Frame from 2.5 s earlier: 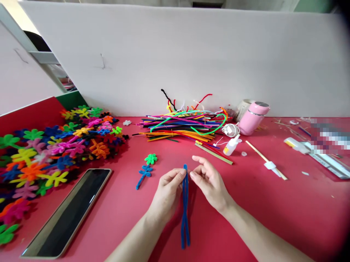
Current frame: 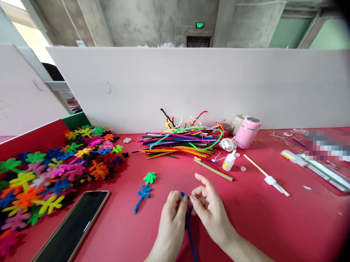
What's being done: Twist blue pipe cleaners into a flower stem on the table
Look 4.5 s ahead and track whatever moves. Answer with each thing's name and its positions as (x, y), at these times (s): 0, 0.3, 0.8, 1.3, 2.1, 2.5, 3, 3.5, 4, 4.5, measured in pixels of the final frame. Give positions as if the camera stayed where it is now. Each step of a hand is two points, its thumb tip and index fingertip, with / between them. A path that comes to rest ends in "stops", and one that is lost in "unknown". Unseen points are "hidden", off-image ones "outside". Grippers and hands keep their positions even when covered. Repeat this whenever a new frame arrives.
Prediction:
blue pipe cleaner: (188, 210) (187, 205) (182, 208) (187, 199) (184, 205) (182, 201) (183, 208) (184, 205) stops
left hand: (190, 198)/(186, 206) (190, 195)/(185, 205) (185, 192)/(185, 201) (190, 194)/(185, 205) (190, 195)/(186, 208) (184, 195)/(180, 208) (187, 199)/(185, 210) (185, 197)/(184, 210) (190, 204)/(186, 216) (191, 205)/(185, 218)
right hand: (193, 196)/(196, 176) (194, 195)/(193, 179) (193, 198)/(193, 177) (195, 193)/(195, 177) (195, 198)/(194, 178) (197, 192)/(195, 177) (193, 201)/(190, 181) (192, 202)/(190, 183) (194, 201)/(191, 180) (192, 200)/(192, 179)

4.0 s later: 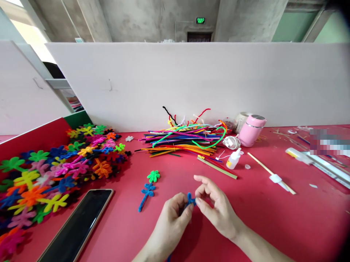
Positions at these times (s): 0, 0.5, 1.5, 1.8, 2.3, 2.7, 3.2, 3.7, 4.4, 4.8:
blue pipe cleaner: (190, 202) (190, 202) (184, 212) (185, 212) (189, 201) (186, 198) (184, 210) (189, 212) (204, 219) (191, 211)
left hand: (196, 203)/(192, 214) (197, 204)/(191, 216) (189, 195)/(189, 208) (190, 197)/(190, 211) (193, 198)/(189, 212) (189, 196)/(184, 210) (190, 200)/(188, 210) (192, 207)/(188, 218) (196, 223)/(201, 235) (193, 206)/(191, 220)
right hand: (200, 199)/(196, 178) (198, 198)/(196, 177) (197, 201)/(196, 176) (197, 201)/(197, 177) (198, 199)/(198, 178) (203, 193)/(201, 175) (198, 205)/(189, 194) (198, 212)/(183, 203) (206, 217)/(192, 195) (201, 213)/(188, 195)

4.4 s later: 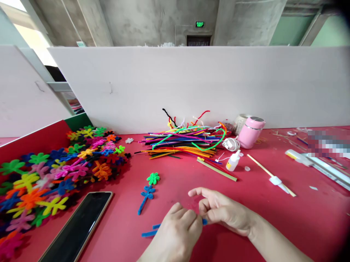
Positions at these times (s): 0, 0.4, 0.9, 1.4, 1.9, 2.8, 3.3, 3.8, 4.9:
blue pipe cleaner: (203, 222) (190, 214) (196, 213) (190, 219) (190, 223) (189, 215) (188, 223) (191, 218) (191, 213)
left hand: (196, 226)/(201, 239) (192, 209)/(191, 224) (199, 214)/(196, 230) (197, 204)/(195, 221) (198, 207)/(196, 221) (184, 198)/(186, 204) (188, 202)/(188, 203) (183, 197)/(187, 204) (191, 205)/(189, 208)
right hand: (205, 220)/(192, 198) (200, 216)/(188, 198) (198, 213)/(190, 191) (199, 196)/(197, 180) (197, 197)/(195, 180) (191, 215)/(190, 186) (189, 227)/(188, 188) (192, 210)/(192, 184) (193, 206)/(192, 185)

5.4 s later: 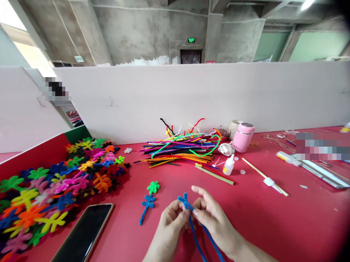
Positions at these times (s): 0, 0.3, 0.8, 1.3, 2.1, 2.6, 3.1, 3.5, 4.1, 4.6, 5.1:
blue pipe cleaner: (190, 214) (190, 213) (192, 212) (200, 209) (203, 203) (199, 209) (194, 216) (195, 216) (188, 216) stops
left hand: (191, 209)/(189, 213) (192, 210)/(190, 211) (189, 206)/(192, 213) (199, 214)/(199, 219) (196, 219)/(203, 222) (196, 217)/(201, 220) (196, 214)/(197, 229) (191, 209)/(194, 209) (186, 204)/(187, 212) (185, 203)/(186, 206) (185, 200)/(186, 201)
right hand: (195, 209)/(193, 190) (195, 209)/(193, 191) (195, 207)/(194, 190) (204, 193)/(205, 179) (210, 183)/(211, 174) (203, 192)/(204, 180) (195, 206)/(195, 189) (197, 207)/(195, 189) (194, 219)/(191, 194) stops

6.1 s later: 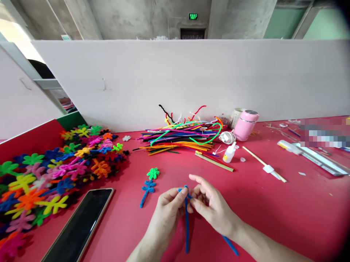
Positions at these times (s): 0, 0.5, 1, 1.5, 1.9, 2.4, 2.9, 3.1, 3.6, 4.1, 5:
blue pipe cleaner: (186, 203) (188, 203) (186, 203) (188, 207) (189, 201) (184, 205) (185, 204) (185, 205) (188, 195) (187, 195) (184, 203)
left hand: (188, 189)/(194, 198) (188, 192)/(191, 199) (189, 192)/(191, 200) (191, 192)/(190, 201) (191, 194)/(190, 204) (187, 188)/(185, 198) (189, 189)/(187, 202) (189, 189)/(189, 202) (192, 191)/(191, 202) (193, 195)/(193, 205) (189, 190)/(189, 199)
right hand: (194, 200)/(189, 178) (193, 198)/(190, 179) (193, 194)/(193, 176) (194, 191)/(195, 179) (195, 190)/(195, 184) (194, 196)/(194, 177) (195, 196)/(193, 180) (195, 196)/(193, 180) (196, 195)/(194, 181) (198, 195)/(193, 181) (196, 193)/(193, 176)

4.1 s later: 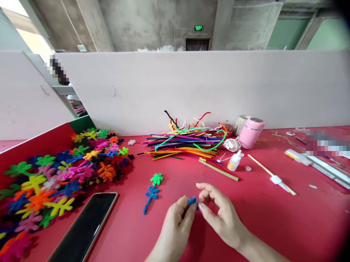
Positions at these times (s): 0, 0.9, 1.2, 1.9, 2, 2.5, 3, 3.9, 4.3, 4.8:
blue pipe cleaner: (191, 203) (189, 212) (187, 213) (190, 213) (190, 212) (194, 206) (192, 206) (195, 209) (187, 214) (189, 216)
left hand: (198, 203)/(198, 215) (194, 198)/(194, 207) (189, 197)/(191, 208) (195, 199)/(196, 213) (195, 199)/(196, 213) (196, 201)/(195, 212) (198, 207)/(198, 219) (198, 204)/(195, 215) (193, 198)/(192, 208) (197, 202)/(195, 210)

